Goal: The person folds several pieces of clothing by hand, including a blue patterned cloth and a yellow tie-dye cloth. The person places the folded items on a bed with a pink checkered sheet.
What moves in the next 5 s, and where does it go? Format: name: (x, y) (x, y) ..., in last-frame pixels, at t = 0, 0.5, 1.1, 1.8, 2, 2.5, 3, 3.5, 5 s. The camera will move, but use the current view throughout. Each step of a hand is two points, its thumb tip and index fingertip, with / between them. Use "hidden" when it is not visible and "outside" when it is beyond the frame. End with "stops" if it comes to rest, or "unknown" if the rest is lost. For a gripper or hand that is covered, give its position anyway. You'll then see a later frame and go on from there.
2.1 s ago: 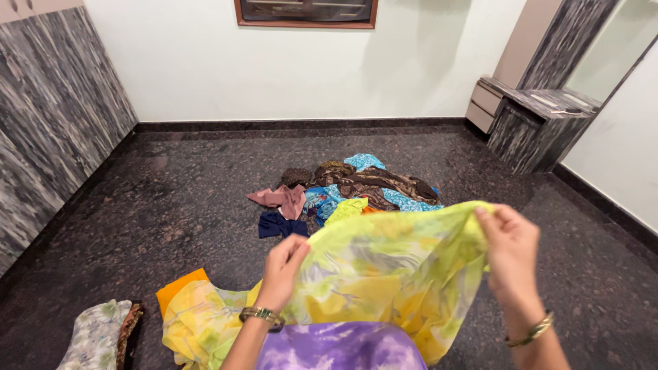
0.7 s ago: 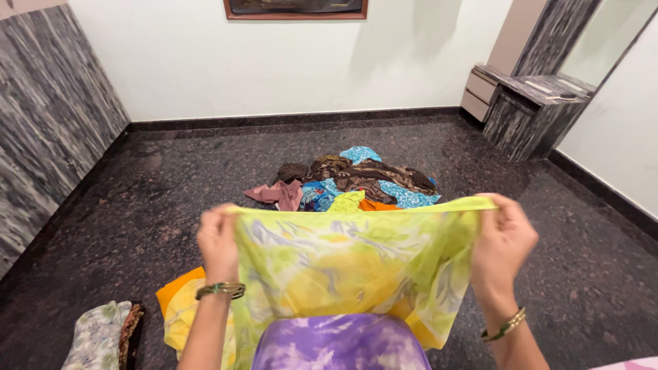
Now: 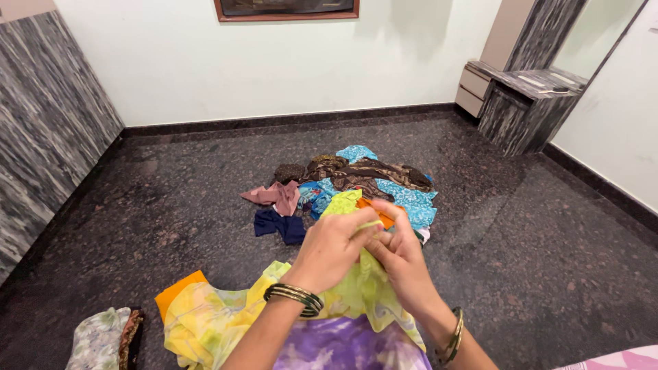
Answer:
yellow tie-dye cloth: (344, 293) (343, 270) (339, 275) (346, 285) (319, 292) (347, 276) (329, 294) (327, 281) (263, 311)
left hand: (378, 229)/(376, 226) (263, 227)/(269, 211) (291, 219)/(298, 226) (325, 275)/(314, 271) (252, 268)/(254, 271) (338, 222)/(334, 223) (353, 242)/(350, 242) (273, 252)/(270, 239) (369, 272)/(372, 270)
right hand: (367, 241)/(369, 214) (430, 213)/(421, 205) (440, 213)/(432, 224) (402, 225)/(392, 225) (394, 253)/(390, 259) (405, 214)/(416, 211) (358, 251)/(361, 251) (389, 221)/(389, 222) (373, 260)/(359, 236)

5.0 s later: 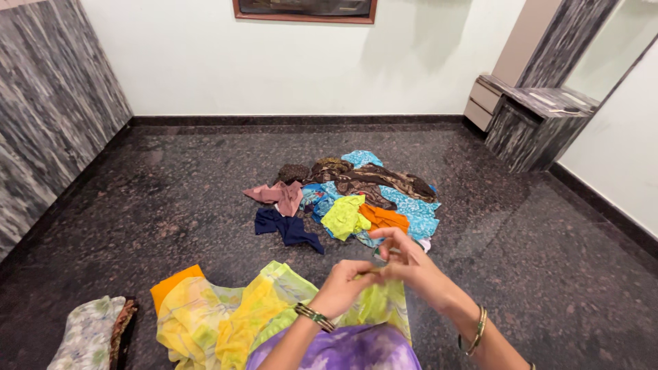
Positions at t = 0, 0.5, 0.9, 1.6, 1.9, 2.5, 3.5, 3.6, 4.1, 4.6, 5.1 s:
yellow tie-dye cloth: (272, 308) (278, 305) (271, 304) (340, 274) (348, 278) (326, 297) (335, 272) (340, 271) (332, 270) (333, 289) (347, 283)
left hand: (379, 277)/(382, 275) (353, 256)/(359, 245) (346, 251)/(350, 236) (242, 236)/(248, 226) (275, 242)/(273, 232) (275, 219)/(274, 234) (248, 246)/(246, 239) (239, 246)/(238, 240) (272, 208)/(272, 209) (342, 245)/(331, 240) (344, 258)/(340, 245)
right hand: (385, 266)/(372, 241) (402, 245)/(389, 247) (353, 250)/(347, 254) (493, 189)/(482, 188) (500, 198)/(489, 196) (415, 224)/(407, 232) (454, 186)/(443, 183) (475, 182)/(464, 178) (439, 197)/(443, 185) (373, 229)/(364, 233) (400, 207)/(388, 206)

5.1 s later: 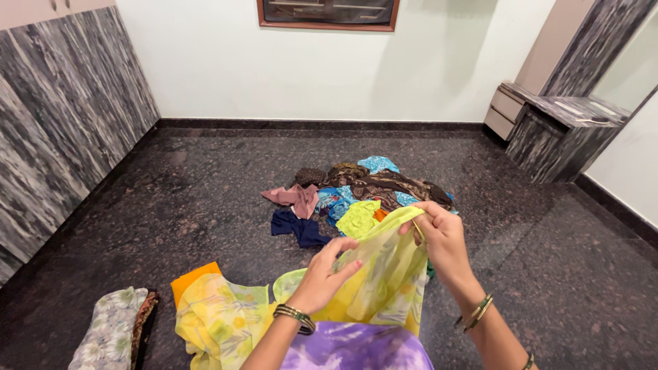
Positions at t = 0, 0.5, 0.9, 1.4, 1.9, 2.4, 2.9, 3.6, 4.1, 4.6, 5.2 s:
yellow tie-dye cloth: (360, 288) (357, 288) (364, 289) (368, 289) (335, 285) (342, 289) (309, 292) (338, 284) (350, 287) (364, 285) (335, 301)
left hand: (358, 262)/(354, 249) (328, 273)/(321, 272) (326, 281)/(328, 273) (333, 283)/(329, 280) (262, 220)/(264, 222) (364, 226)/(358, 226) (384, 251)/(390, 237) (237, 243)/(239, 250) (327, 241)/(318, 246) (336, 279)/(327, 274) (274, 233)/(274, 239)
right hand: (415, 214)/(404, 213) (432, 216)/(421, 210) (440, 211)/(427, 206) (448, 214)/(435, 209) (429, 218)/(421, 228) (371, 230)/(362, 223) (400, 227)/(390, 229) (436, 231)/(425, 233) (418, 228)/(407, 207) (429, 227)/(416, 225) (415, 252)/(405, 254)

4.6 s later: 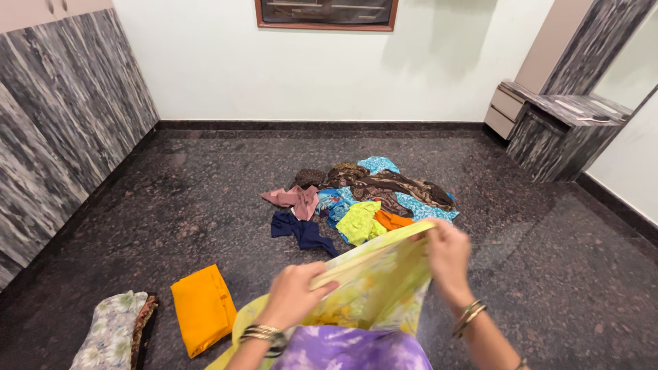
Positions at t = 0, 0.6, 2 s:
yellow tie-dye cloth: (365, 288) (336, 305) (341, 290)
left hand: (337, 282)/(328, 277) (274, 237)/(273, 243) (261, 254)/(262, 257)
right hand: (429, 228)/(416, 225) (417, 253)/(406, 255) (433, 233)/(422, 229)

